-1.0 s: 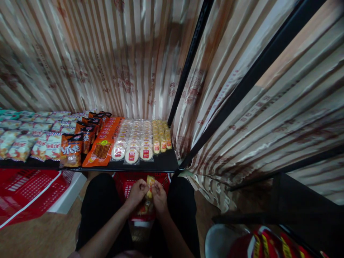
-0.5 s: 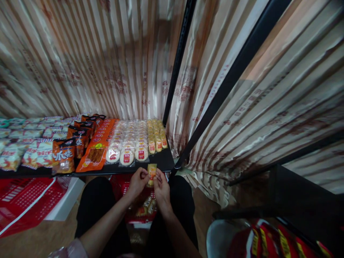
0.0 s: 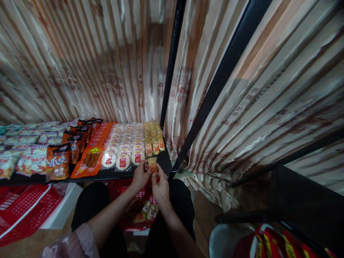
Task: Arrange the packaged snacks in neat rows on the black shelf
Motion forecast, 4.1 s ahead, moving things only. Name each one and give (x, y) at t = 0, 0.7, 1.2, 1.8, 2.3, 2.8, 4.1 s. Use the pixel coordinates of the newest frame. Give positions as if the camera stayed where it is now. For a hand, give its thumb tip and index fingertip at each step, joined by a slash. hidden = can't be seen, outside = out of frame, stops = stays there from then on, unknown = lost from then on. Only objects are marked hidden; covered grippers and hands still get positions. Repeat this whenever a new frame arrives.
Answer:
small yellow snack packet: (153, 166) (159, 157) (161, 154) (162, 150) stops
left hand: (149, 170)/(150, 163) (157, 160)/(157, 150) (157, 157)/(159, 148) (160, 152)/(161, 144) (161, 151)/(160, 141) (161, 154)/(161, 143) (158, 157)/(162, 150)
right hand: (155, 175)/(157, 165) (157, 172)/(158, 161) (159, 171)/(161, 159) (158, 165)/(162, 154) (157, 161)/(162, 152) stops

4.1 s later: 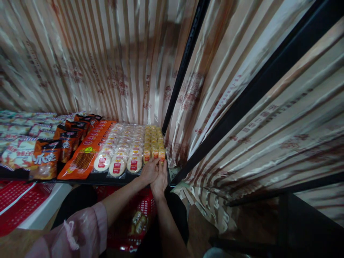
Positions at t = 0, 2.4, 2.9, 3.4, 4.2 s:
small yellow snack packet: hidden (121, 211) (126, 213) (127, 214) (133, 201)
left hand: (156, 167)/(161, 159) (126, 220)/(130, 217) (125, 220)/(129, 213) (119, 218)/(124, 213) (128, 200)/(135, 191)

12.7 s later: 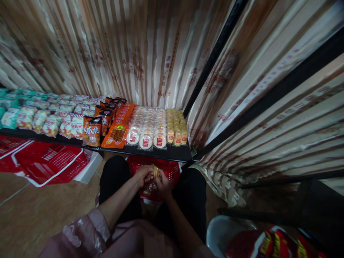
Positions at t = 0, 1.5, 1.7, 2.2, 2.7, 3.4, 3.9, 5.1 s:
small yellow snack packet: (155, 172) (164, 162) (167, 159) (172, 153) (175, 146) (172, 142) stops
right hand: (157, 177)/(154, 171) (167, 164)/(166, 159) (165, 164)/(169, 157) (170, 159)/(174, 151) (173, 151)/(177, 145) (174, 149)/(175, 145) (175, 149)/(173, 144) (178, 149)/(183, 139)

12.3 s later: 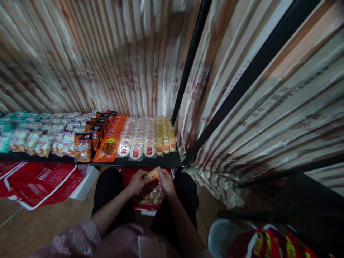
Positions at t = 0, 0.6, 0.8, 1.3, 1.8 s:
small yellow snack packet: (153, 175) (164, 161) (168, 159) (173, 152) (173, 147)
left hand: (151, 178)/(150, 177) (161, 167)/(162, 169) (163, 166)/(165, 168) (163, 163)/(168, 156) (170, 156)/(173, 153)
right hand: (158, 167)/(157, 174) (161, 165)/(165, 161) (164, 163)/(169, 158) (172, 156)/(178, 150) (173, 155)/(178, 148)

